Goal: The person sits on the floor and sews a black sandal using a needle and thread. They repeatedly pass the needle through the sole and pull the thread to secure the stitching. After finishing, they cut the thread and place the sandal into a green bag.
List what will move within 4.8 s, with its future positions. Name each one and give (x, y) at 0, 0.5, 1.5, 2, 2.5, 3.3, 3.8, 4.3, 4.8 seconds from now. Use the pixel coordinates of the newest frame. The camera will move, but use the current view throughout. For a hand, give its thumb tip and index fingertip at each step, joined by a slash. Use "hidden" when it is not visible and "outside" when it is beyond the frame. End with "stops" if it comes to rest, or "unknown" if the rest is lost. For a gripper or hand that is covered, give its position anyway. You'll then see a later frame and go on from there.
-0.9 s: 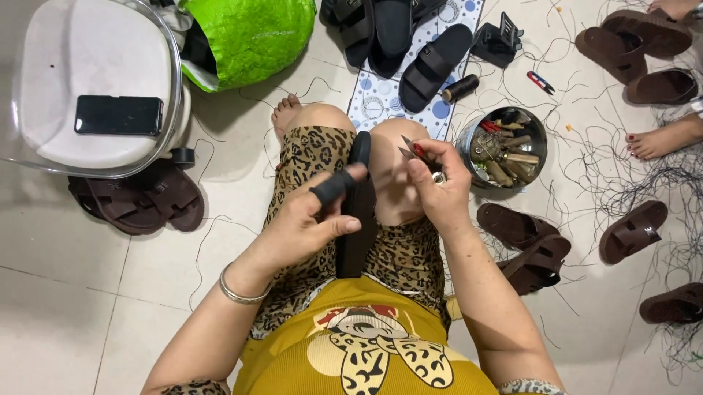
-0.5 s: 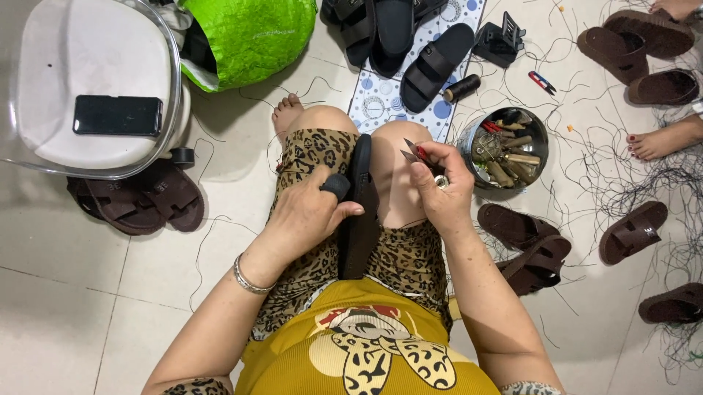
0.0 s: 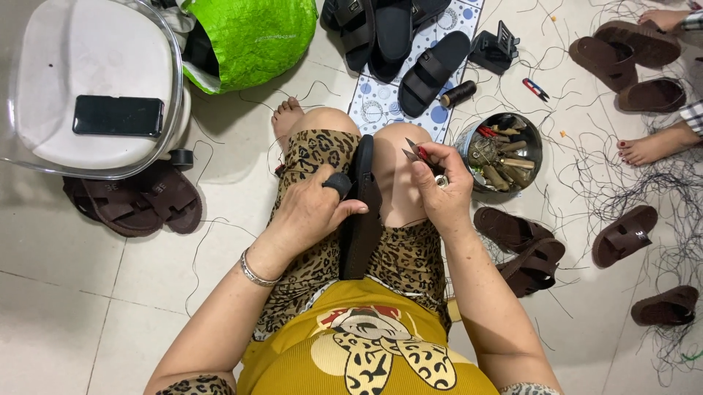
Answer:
black sandal with dark straps: (360, 208) (360, 208) (379, 196) outside (350, 9) stops
red thread snips: (422, 155) (403, 173) (383, 131) (416, 73) (436, 102) (429, 113) (442, 136) (429, 131) (428, 126)
pair of black sandals: hidden hidden hidden hidden hidden hidden (154, 8) outside (144, 49)
green tote bag: (246, 42) (246, 42) (246, 42) (246, 42) (246, 42) (246, 42) outside outside (232, 12)
left hand: (364, 208)/(328, 207) (350, 179)/(340, 193) (358, 216)/(321, 242) (310, 211)/(309, 231) (216, 100)/(219, 96) (235, 53)/(243, 57) (152, 4)/(147, 10) (180, 2)/(177, 19) (90, 36)/(61, 58)
right hand: (415, 165)/(419, 151) (400, 183)/(410, 164) (378, 154)/(396, 135) (426, 81)/(433, 68) (438, 113)/(441, 100) (429, 122)/(436, 107) (444, 149)/(448, 131) (430, 141)/(436, 124) (429, 137)/(432, 121)

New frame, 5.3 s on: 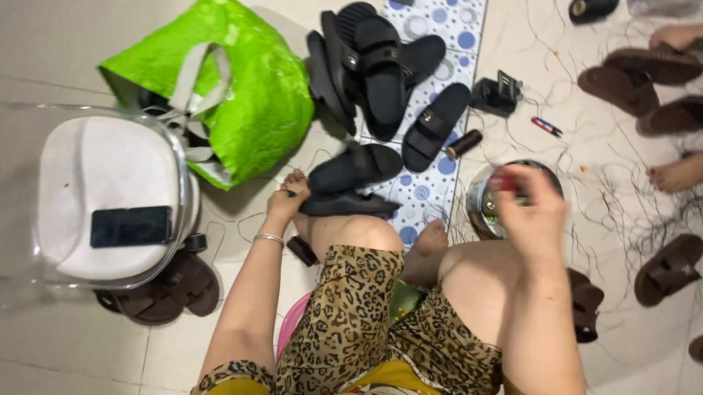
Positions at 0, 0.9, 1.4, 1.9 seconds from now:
red thread snips: (505, 183) (480, 276) (481, 293) (455, 241)
pair of black sandals: (351, 181) (349, 192) (356, 194) (355, 165)
left hand: (305, 189)/(296, 196) (322, 176)/(310, 180) (326, 178)/(312, 176) (333, 151)/(321, 153)
right hand: (498, 187)/(507, 171) (469, 277)/(476, 278) (477, 296)/(485, 291) (452, 244)/(458, 240)

